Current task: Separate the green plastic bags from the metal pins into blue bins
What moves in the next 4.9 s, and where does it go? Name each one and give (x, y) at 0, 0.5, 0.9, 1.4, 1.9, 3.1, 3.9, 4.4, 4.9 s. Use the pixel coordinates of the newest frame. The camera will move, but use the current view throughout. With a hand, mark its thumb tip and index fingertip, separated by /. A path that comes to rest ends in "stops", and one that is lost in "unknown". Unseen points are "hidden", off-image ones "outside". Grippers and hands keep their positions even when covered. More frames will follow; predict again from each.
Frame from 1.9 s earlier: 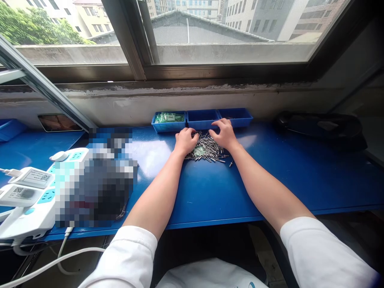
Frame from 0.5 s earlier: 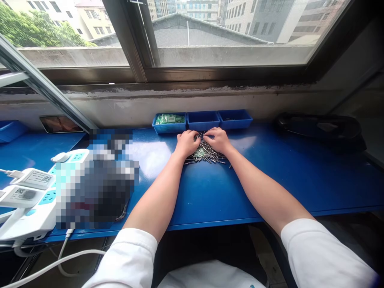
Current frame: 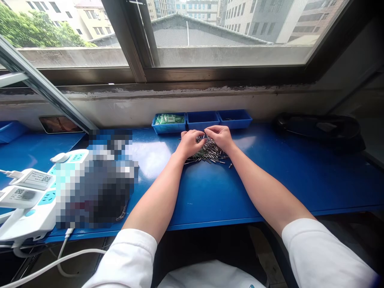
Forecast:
metal pin: (205, 132) (204, 132) (202, 133) (204, 133) (212, 120) hidden hidden hidden hidden
metal pin: hidden hidden hidden hidden hidden hidden (205, 134) (205, 132) (228, 115)
left hand: (205, 139)/(205, 136) (201, 134)/(203, 137) (198, 135)/(201, 140) (199, 133)/(201, 138) (198, 131)/(197, 128) (200, 139)/(200, 135) (202, 136)/(204, 137) (200, 133)/(201, 132) (198, 134)/(196, 132)
right hand: (205, 131)/(204, 132) (206, 127)/(210, 129) (207, 131)/(207, 131) (207, 131)/(207, 131) (216, 125)/(216, 121) (204, 140)/(203, 141) (207, 128)/(214, 140) (209, 125)/(208, 132) (220, 129)/(225, 118)

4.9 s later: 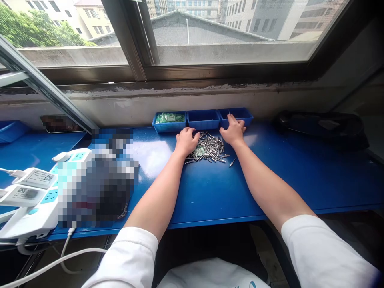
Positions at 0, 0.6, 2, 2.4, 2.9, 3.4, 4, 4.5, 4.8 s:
metal pin: hidden hidden (203, 130) (203, 132) (211, 122) hidden hidden hidden hidden
right hand: (221, 127)/(226, 116) (204, 137)/(204, 131) (206, 133)/(203, 127) (205, 132)/(205, 133) (213, 125)/(212, 123) (216, 127)/(223, 116) (201, 140)/(203, 137) (206, 133)/(205, 137) (206, 130)/(206, 134)

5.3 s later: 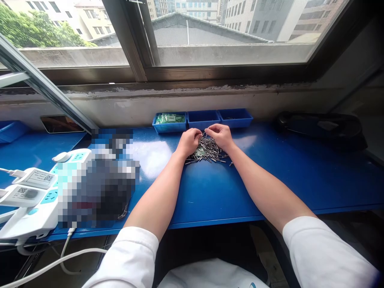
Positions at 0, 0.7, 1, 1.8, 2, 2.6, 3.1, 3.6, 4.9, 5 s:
right hand: (204, 130)/(207, 132) (206, 131)/(208, 131) (206, 132)/(207, 131) (221, 129)/(225, 117) (211, 131)/(210, 127) (203, 140)/(202, 142) (204, 134)/(203, 136) (204, 131)/(205, 136) (205, 140)/(205, 136) (204, 141)/(203, 139)

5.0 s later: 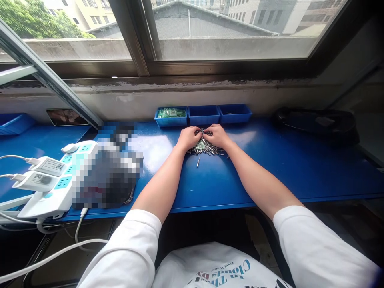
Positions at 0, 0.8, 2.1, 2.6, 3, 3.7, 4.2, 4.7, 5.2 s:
metal pin: hidden hidden (203, 127) (213, 111) hidden hidden hidden hidden hidden
right hand: (203, 135)/(203, 133) (203, 135)/(205, 134) (204, 126)/(205, 128) (207, 129)/(211, 114) (209, 126)/(210, 121) (206, 133)/(204, 133) (206, 127)/(206, 128) (203, 126)/(205, 128) (205, 126)/(204, 126)

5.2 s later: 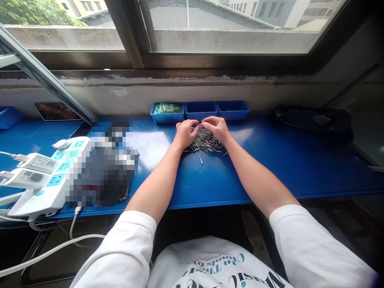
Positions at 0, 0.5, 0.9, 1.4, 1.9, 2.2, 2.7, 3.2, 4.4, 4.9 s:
metal pin: (200, 123) (212, 107) hidden hidden hidden hidden hidden hidden hidden hidden
metal pin: hidden hidden hidden hidden (198, 125) (200, 124) (200, 123) (208, 111) hidden hidden
right hand: (202, 123)/(201, 123) (204, 125)/(209, 109) (204, 124)/(204, 121) (201, 131)/(201, 132) (201, 128)/(199, 126) (203, 124)/(203, 128) (202, 124)/(203, 124) (211, 119)/(210, 113) (200, 132)/(198, 131) (199, 131)/(197, 133)

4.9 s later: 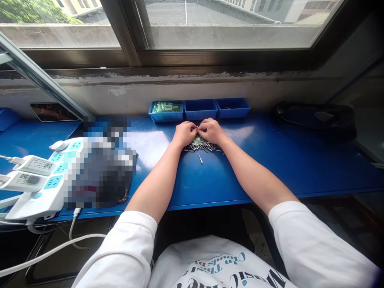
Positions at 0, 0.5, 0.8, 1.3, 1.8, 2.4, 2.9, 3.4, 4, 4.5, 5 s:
metal pin: hidden (201, 123) (201, 123) (199, 121) (215, 103) hidden hidden hidden hidden hidden hidden
metal pin: hidden hidden hidden hidden hidden hidden hidden (200, 122) (200, 122) (203, 114) (229, 103)
left hand: (195, 129)/(198, 130) (199, 129)/(201, 127) (200, 126)/(199, 126) (196, 121)/(196, 130) (195, 121)/(194, 120) (196, 126)/(196, 124) (196, 129)/(198, 128) (197, 126)/(199, 124) (197, 122)/(198, 124) (196, 123)/(195, 119) (195, 126)/(196, 125)
right hand: (198, 130)/(197, 132) (200, 120)/(203, 121) (202, 117)/(204, 118) (199, 119)/(203, 122) (213, 115)/(215, 106) (206, 123)/(206, 116) (199, 132)/(197, 132) (200, 121)/(201, 123) (200, 117)/(203, 126) (207, 116)/(204, 115) (216, 120)/(225, 105)

